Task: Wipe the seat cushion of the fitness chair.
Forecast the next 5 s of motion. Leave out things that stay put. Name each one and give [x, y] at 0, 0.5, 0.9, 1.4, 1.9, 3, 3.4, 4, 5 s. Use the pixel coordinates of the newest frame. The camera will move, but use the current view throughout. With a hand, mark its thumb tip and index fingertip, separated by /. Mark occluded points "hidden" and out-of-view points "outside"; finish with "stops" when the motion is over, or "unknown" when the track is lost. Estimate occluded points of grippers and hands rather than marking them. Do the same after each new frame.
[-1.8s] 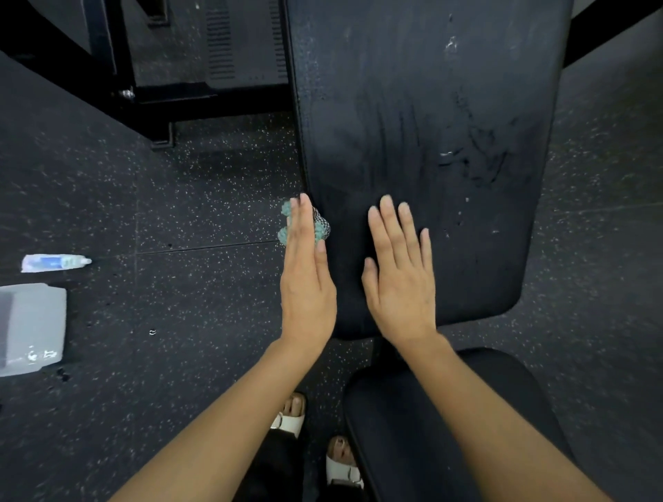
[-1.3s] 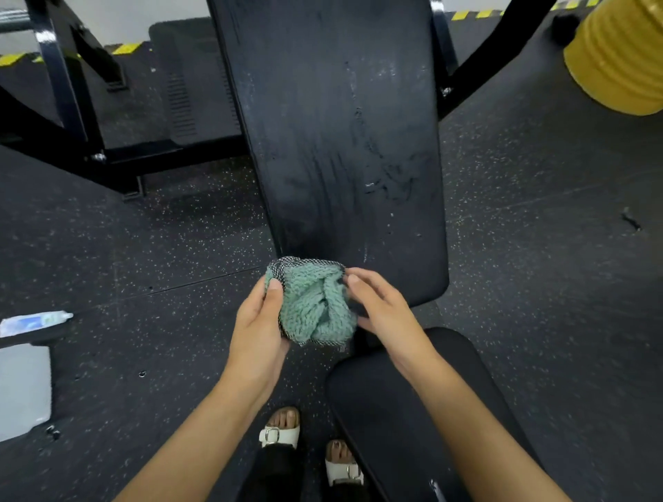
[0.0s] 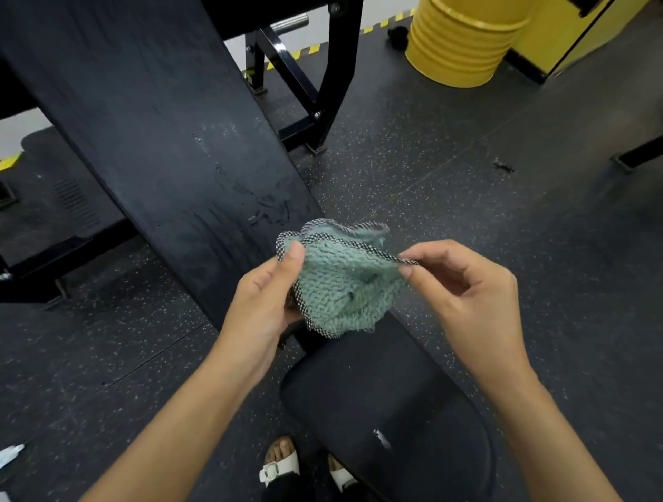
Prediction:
green knitted cleaning cloth: [340, 277] [340, 287] [338, 283] [338, 304] [343, 313] [323, 386] [321, 382] stops
left hand: [300, 250]/[332, 253] [331, 258]/[340, 243] [315, 241]/[338, 238] [326, 306]/[271, 237] [316, 312]/[330, 313] [308, 389]/[295, 357] [306, 393]/[304, 369] [298, 402]/[285, 377] [306, 409]/[292, 383]
right hand: [399, 268]/[398, 262] [380, 368]/[379, 349] [367, 317]/[364, 310] [364, 306]/[373, 301] [361, 305]/[371, 304] [330, 373]/[322, 340] [328, 362]/[317, 333] [304, 394]/[289, 370] [309, 395]/[296, 374]

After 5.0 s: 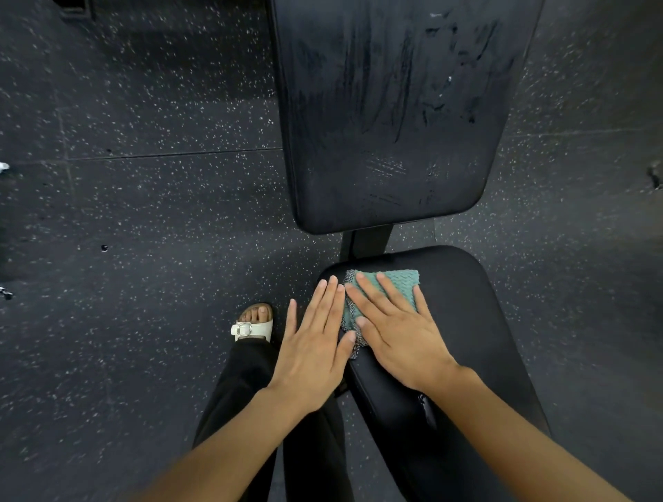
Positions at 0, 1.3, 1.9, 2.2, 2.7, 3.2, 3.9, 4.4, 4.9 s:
green knitted cleaning cloth: [381, 300] [407, 270] [440, 278] [430, 272] [442, 277] [433, 303] [375, 350] [373, 322] [412, 388]
left hand: [352, 327]/[337, 283] [359, 304]/[367, 267] [355, 304]/[367, 268] [356, 304]/[368, 267] [356, 303]/[368, 267] [357, 304]/[368, 266] [353, 301]/[370, 267] [346, 294]/[368, 267] [350, 298]/[368, 267]
right hand: [366, 315]/[348, 276] [383, 283]/[380, 247] [412, 285]/[406, 254] [420, 288]/[404, 256] [417, 285]/[406, 254] [426, 322]/[411, 284] [361, 393]/[351, 349] [362, 346]/[349, 303] [396, 421]/[385, 372]

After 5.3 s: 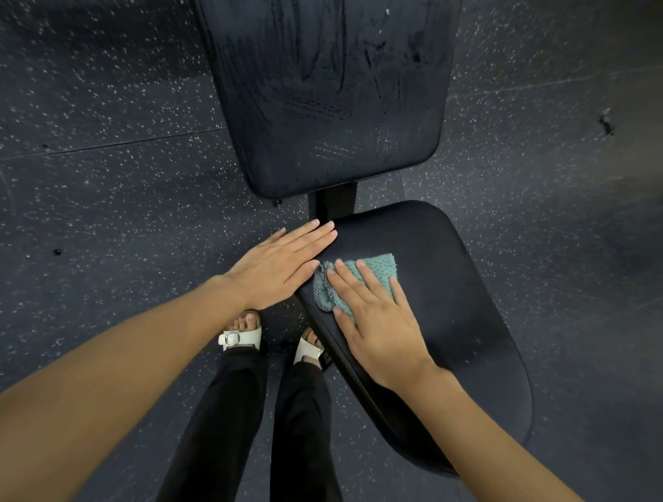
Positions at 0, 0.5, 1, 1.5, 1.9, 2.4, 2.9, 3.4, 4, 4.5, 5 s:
green knitted cleaning cloth: [355, 283] [399, 348] [382, 280] [403, 348] [316, 247] [376, 304] [353, 241] [441, 312] [427, 213] [424, 257] [406, 213]
left hand: [315, 260]/[334, 228] [316, 262]/[334, 229] [305, 184]/[344, 161] [303, 183]/[340, 162] [304, 185]/[341, 162] [304, 180]/[341, 158] stops
right hand: [339, 302]/[328, 262] [391, 389]/[371, 340] [371, 307]/[355, 269] [388, 376]/[373, 339] [296, 266]/[289, 232] [368, 342]/[354, 306] [336, 255]/[328, 226] [431, 343]/[417, 303] [415, 220]/[417, 195] [413, 275]/[398, 243] [388, 221]/[387, 195]

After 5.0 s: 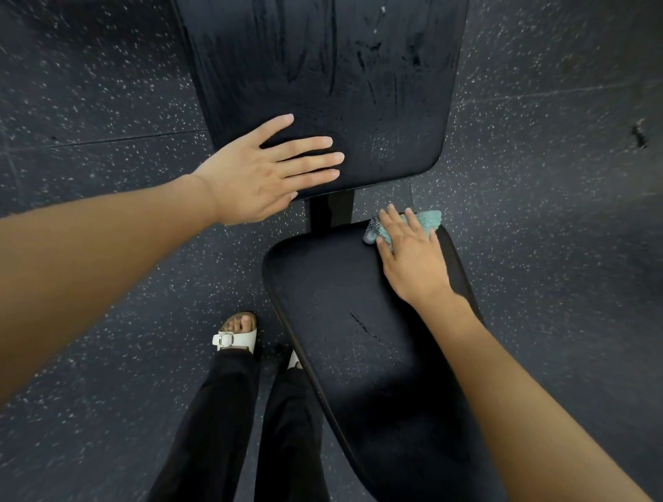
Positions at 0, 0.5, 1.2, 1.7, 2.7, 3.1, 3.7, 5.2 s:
green knitted cleaning cloth: [402, 227] [341, 283] [374, 312] [431, 334] [480, 389] [363, 427] [461, 428] [481, 383]
left hand: [296, 192]/[335, 166] [299, 199]/[336, 167] [315, 256]/[339, 225] [333, 300]/[356, 259] [347, 333]/[372, 282] [357, 345]/[382, 294] [366, 363]/[388, 305] [399, 379]/[405, 311]
right hand: [382, 235]/[384, 206] [327, 304]/[316, 261] [343, 327]/[338, 284] [414, 350]/[411, 303] [457, 409]/[463, 361] [328, 478]/[332, 408] [421, 457]/[433, 393] [476, 402]/[458, 345]

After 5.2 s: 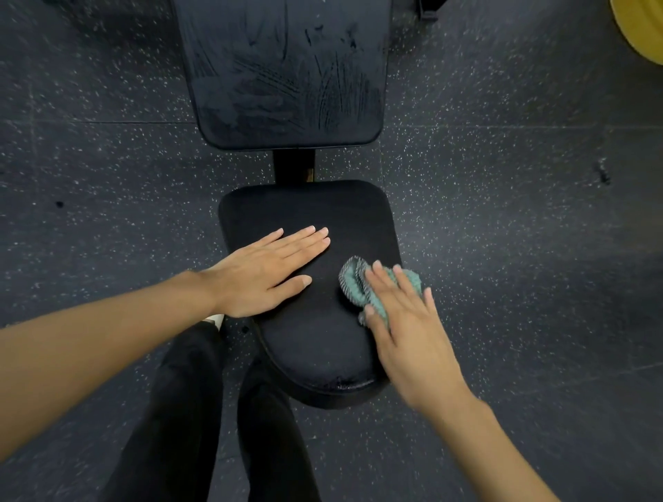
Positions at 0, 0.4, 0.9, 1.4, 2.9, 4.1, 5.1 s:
green knitted cleaning cloth: [378, 288] [371, 246] [378, 275] [387, 238] [366, 198] [369, 203] [375, 230]
left hand: [308, 277]/[328, 236] [311, 274]/[328, 231] [322, 266]/[336, 225] [340, 251]/[352, 215] [356, 223]/[356, 190] [353, 220]/[358, 187] [355, 240]/[365, 207]
right hand: [369, 299]/[364, 259] [372, 256]/[369, 225] [373, 283]/[365, 248] [386, 249]/[393, 221] [366, 210]/[367, 183] [366, 211]/[371, 187] [376, 239]/[379, 213]

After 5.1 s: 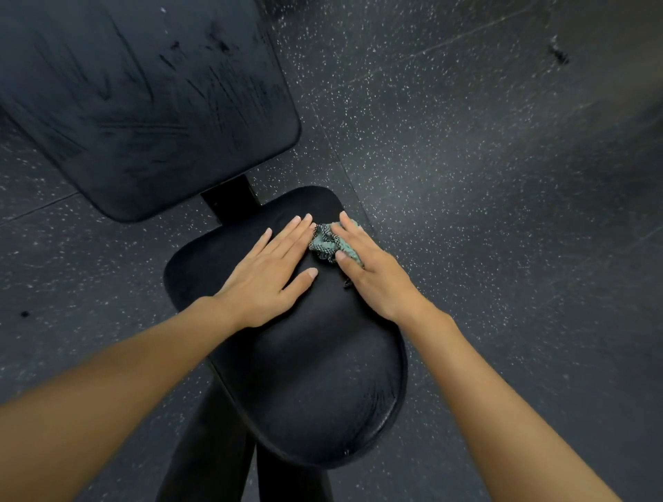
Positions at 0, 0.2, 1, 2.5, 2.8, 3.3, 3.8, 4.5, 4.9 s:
green knitted cleaning cloth: [334, 243] [345, 267] [346, 271] [382, 375] [377, 309] [414, 390] [383, 314] [397, 429] [397, 355]
left hand: [314, 269]/[314, 221] [318, 276]/[318, 227] [338, 296]/[337, 240] [343, 317]/[345, 259] [355, 338]/[362, 279] [357, 334]/[364, 281] [364, 328]/[372, 274] [364, 339]/[375, 279] [357, 347]/[377, 289]
right hand: [337, 254]/[331, 222] [349, 282]/[342, 245] [345, 276]/[335, 241] [372, 399]/[386, 335] [383, 318]/[389, 280] [399, 429]/[423, 355] [393, 315]/[395, 281] [360, 445]/[431, 416] [412, 371]/[431, 338]

